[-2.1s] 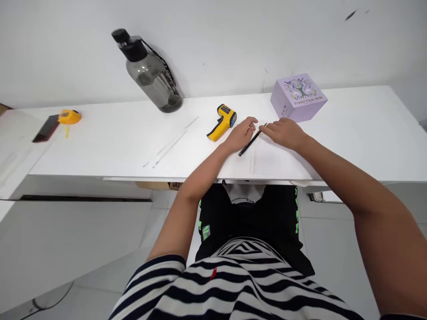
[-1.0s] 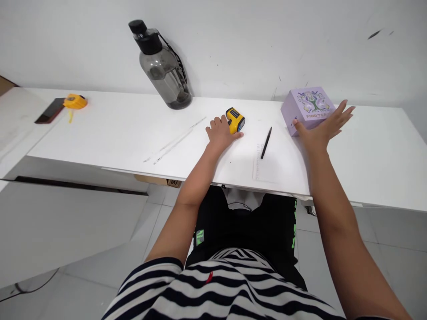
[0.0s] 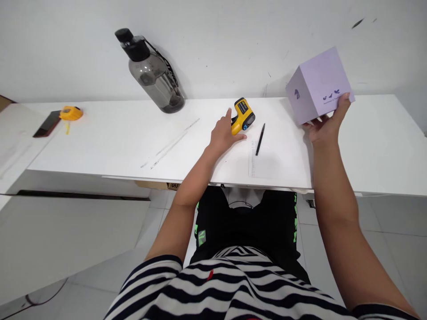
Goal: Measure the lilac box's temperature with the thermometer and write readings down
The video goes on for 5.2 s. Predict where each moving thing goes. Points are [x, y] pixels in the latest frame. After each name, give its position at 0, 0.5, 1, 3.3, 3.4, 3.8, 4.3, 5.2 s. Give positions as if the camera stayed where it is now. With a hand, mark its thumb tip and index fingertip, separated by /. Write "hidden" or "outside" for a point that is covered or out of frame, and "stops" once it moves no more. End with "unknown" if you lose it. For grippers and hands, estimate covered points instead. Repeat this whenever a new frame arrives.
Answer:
lilac box: [298, 96] [297, 88] [285, 94] [307, 86] [309, 90] [314, 103] [319, 104] [319, 104]
yellow infrared thermometer: [241, 118] [267, 126] [265, 126] [241, 118] [238, 119] [236, 120] [230, 120] [225, 123]
black pen: [260, 140] [260, 140] [260, 140] [260, 140] [260, 140] [260, 140] [260, 140] [252, 130]
left hand: [247, 138]/[235, 110] [261, 143]/[263, 124] [263, 143]/[260, 130] [241, 132]/[238, 117] [238, 132]/[234, 118] [237, 133]/[230, 113] [235, 130]/[228, 119] [252, 134]/[252, 128]

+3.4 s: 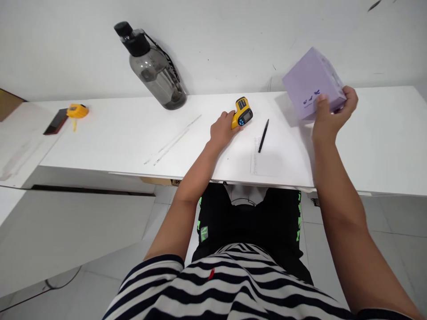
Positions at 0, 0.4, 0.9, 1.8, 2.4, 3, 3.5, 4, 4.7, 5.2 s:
lilac box: [318, 81] [323, 96] [329, 96] stops
yellow infrared thermometer: [241, 115] [239, 116] [233, 115] [228, 118] stops
black pen: [264, 136] [264, 136] [264, 136] [261, 124] [289, 140] [285, 130] stops
left hand: [241, 128]/[237, 113] [241, 129]/[233, 108] [238, 126]/[231, 114] [256, 130]/[256, 123] [265, 156]/[262, 130] [264, 154]/[261, 129] stops

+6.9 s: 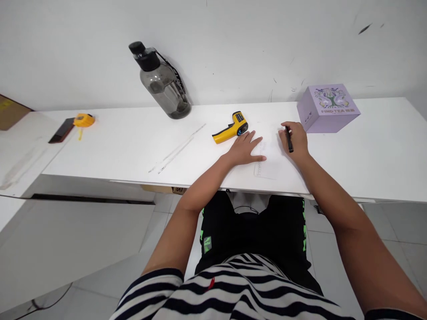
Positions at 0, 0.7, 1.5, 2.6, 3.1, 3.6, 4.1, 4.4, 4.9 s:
lilac box: [327, 108] [327, 108] [327, 108] [327, 108] [327, 108] [328, 107] [327, 95] [306, 101] [286, 109]
yellow infrared thermometer: [233, 128] [233, 128] [233, 128] [238, 126] [238, 126] [236, 127] [249, 131] [270, 133] [267, 130]
black pen: [289, 140] [282, 137] [278, 126] [281, 128] [281, 128] [281, 128] [281, 128] [281, 128] hidden
left hand: [268, 159]/[262, 138] [267, 160]/[261, 139] [265, 161]/[260, 139] [243, 138]/[233, 121] [243, 138]/[234, 122] [243, 138]/[232, 126] [250, 145]/[242, 126] [265, 153]/[267, 136] [263, 148]/[262, 139]
right hand: [281, 132]/[280, 128] [290, 131]/[287, 123] [295, 126]/[288, 127] [304, 120]/[345, 103] [305, 125]/[360, 105] [308, 123]/[365, 106] [338, 107]/[346, 103] [339, 100]/[311, 109] [316, 108]/[288, 118]

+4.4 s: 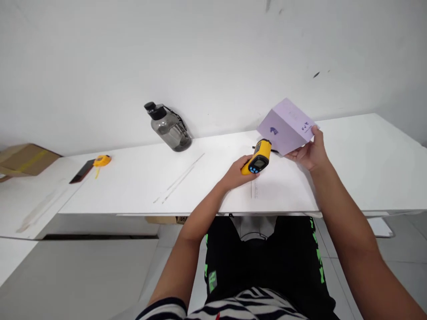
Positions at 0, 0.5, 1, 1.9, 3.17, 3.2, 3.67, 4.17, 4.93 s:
lilac box: [286, 127] [271, 135] [268, 138] [267, 138] [267, 139] [267, 139] [267, 139] [267, 138] hidden
yellow infrared thermometer: [258, 157] [255, 155] [252, 155] [251, 153] [250, 154] [250, 154] [250, 155] [251, 154] [244, 150]
left hand: [258, 174]/[257, 159] [255, 171]/[254, 163] [253, 168]/[252, 158] [253, 168]/[250, 156] [253, 168]/[251, 158] [253, 168]/[251, 158] [252, 169]/[250, 158] [253, 168]/[251, 156] [247, 162]/[243, 152]
right hand: [312, 124]/[293, 132] [295, 132]/[275, 142] [292, 133]/[274, 141] stops

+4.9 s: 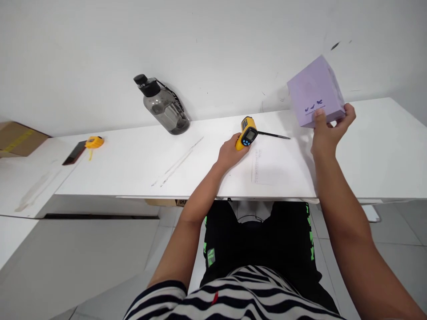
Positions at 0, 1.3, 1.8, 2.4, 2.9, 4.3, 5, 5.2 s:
yellow infrared thermometer: [246, 133] [237, 137] stops
black pen: [272, 135] [272, 135] [272, 135] [269, 134] [267, 129] [279, 149] stops
left hand: [248, 146]/[244, 136] [243, 148]/[234, 139] stops

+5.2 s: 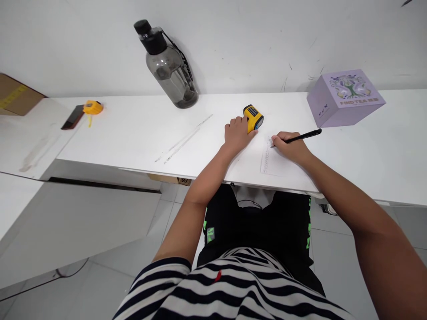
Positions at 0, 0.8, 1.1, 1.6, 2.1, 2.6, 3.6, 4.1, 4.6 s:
black pen: [297, 138] [298, 137] [297, 138] [298, 136] [299, 136] [298, 136] [277, 130] [268, 135] [269, 136]
right hand: [272, 138]/[275, 146] [273, 138]/[277, 146] [273, 137]/[277, 146] [273, 137]/[279, 145] [275, 136]/[282, 145] [274, 137]/[280, 146] [290, 130]/[289, 121] [282, 134]/[279, 132] [281, 135]/[279, 132]

